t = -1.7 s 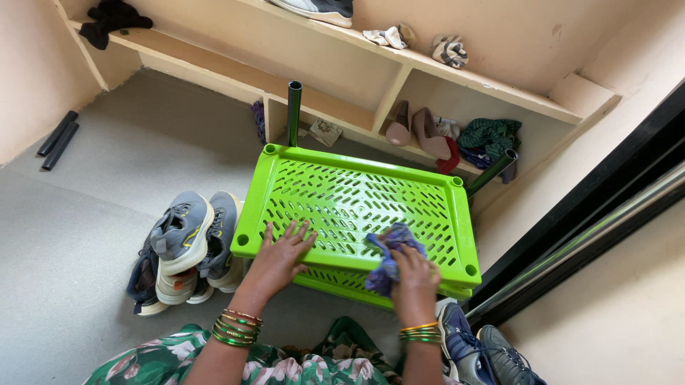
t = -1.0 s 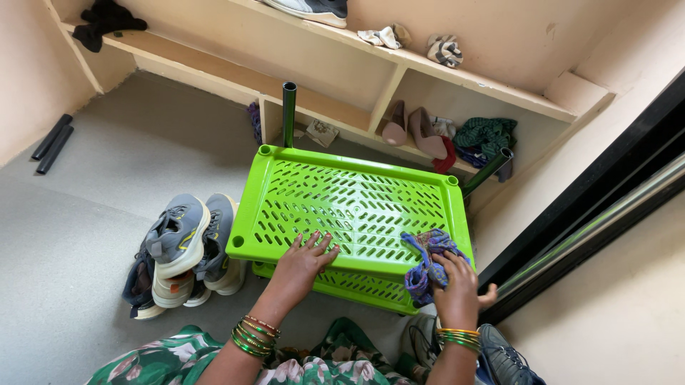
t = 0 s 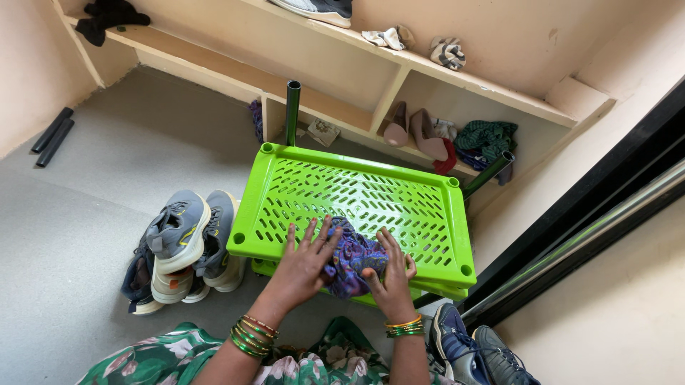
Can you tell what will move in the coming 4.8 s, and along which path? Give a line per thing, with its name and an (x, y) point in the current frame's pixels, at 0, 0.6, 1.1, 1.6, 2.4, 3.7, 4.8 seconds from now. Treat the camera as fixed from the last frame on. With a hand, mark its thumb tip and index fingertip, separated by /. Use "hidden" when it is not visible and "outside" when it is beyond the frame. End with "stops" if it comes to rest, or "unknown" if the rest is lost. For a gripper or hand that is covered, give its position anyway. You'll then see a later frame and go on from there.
purple patterned cloth: (352, 260) (327, 251) (270, 238) (269, 243) (265, 222) (266, 210) (276, 213)
left hand: (323, 273)/(339, 229) (307, 272)/(329, 242) (267, 260)/(279, 237) (268, 268)/(263, 238) (224, 215)/(233, 217) (248, 230)/(246, 194) (257, 234)/(253, 203)
right hand: (364, 270)/(380, 234) (353, 273)/(382, 234) (358, 264)/(367, 237) (333, 268)/(334, 242) (246, 259)/(243, 232) (265, 232)/(268, 220) (287, 231)/(273, 212)

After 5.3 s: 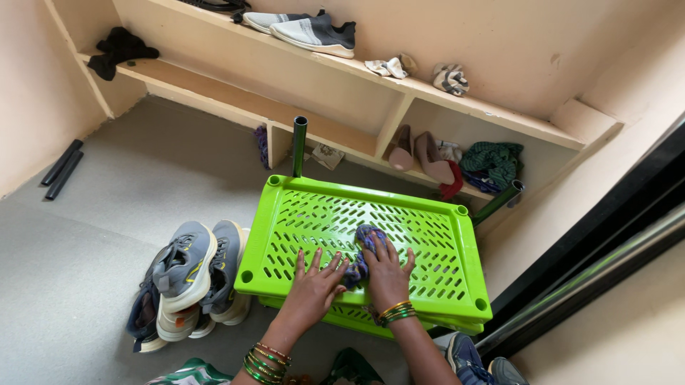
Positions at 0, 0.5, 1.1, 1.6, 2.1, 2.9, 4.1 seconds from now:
purple patterned cloth: (365, 250) (382, 273) (401, 276) (452, 269) (443, 265) (449, 264) (437, 252)
left hand: (343, 290)/(347, 260) (369, 304)/(364, 258) (389, 312)/(392, 265) (381, 308)/(393, 276) (400, 308)/(418, 275) (437, 302)/(436, 265) (437, 304)/(430, 263)
right hand: (373, 269)/(364, 246) (396, 294)/(380, 267) (410, 304)/(399, 271) (464, 283)/(456, 252) (458, 283)/(450, 253) (455, 282)/(454, 256) (450, 271)/(457, 238)

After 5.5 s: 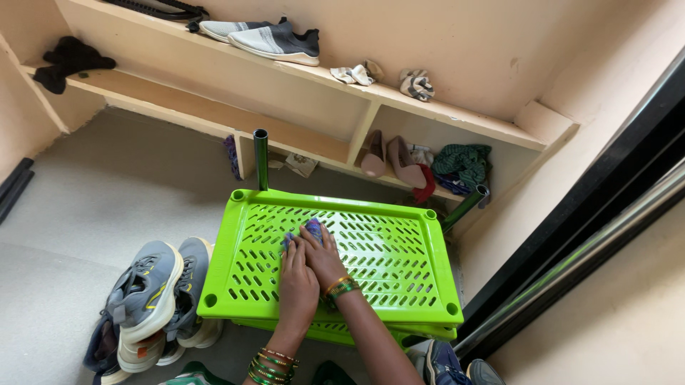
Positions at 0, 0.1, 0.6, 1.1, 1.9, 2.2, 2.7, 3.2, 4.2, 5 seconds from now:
purple patterned cloth: (304, 234) (296, 230) (341, 220) (401, 221) (318, 203) (291, 199) (260, 193) (257, 200) (254, 204) (270, 209)
left hand: (306, 266)/(300, 243) (303, 265)/(293, 243) (333, 276)/(319, 250) (331, 278)/(319, 253) (312, 288)/(311, 259) (314, 287)/(313, 254) (321, 291)/(318, 257) (328, 293)/(319, 259) (333, 296)/(315, 260) (332, 293)/(313, 259)
right hand: (297, 258)/(294, 236) (292, 247)/(289, 226) (356, 237)/(343, 211) (412, 227)/(412, 210) (310, 219)/(315, 197) (291, 217)/(281, 193) (264, 195)/(261, 184) (264, 209)/(242, 193) (260, 217)/(234, 200) (272, 222)/(254, 199)

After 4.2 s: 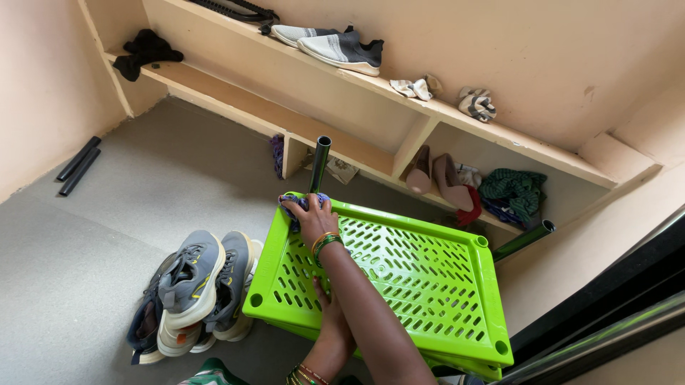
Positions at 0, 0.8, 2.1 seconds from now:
purple patterned cloth: (302, 207) (315, 214) (328, 216)
right hand: (307, 222)/(284, 202) (316, 227)/(301, 202) (327, 231)/(315, 211)

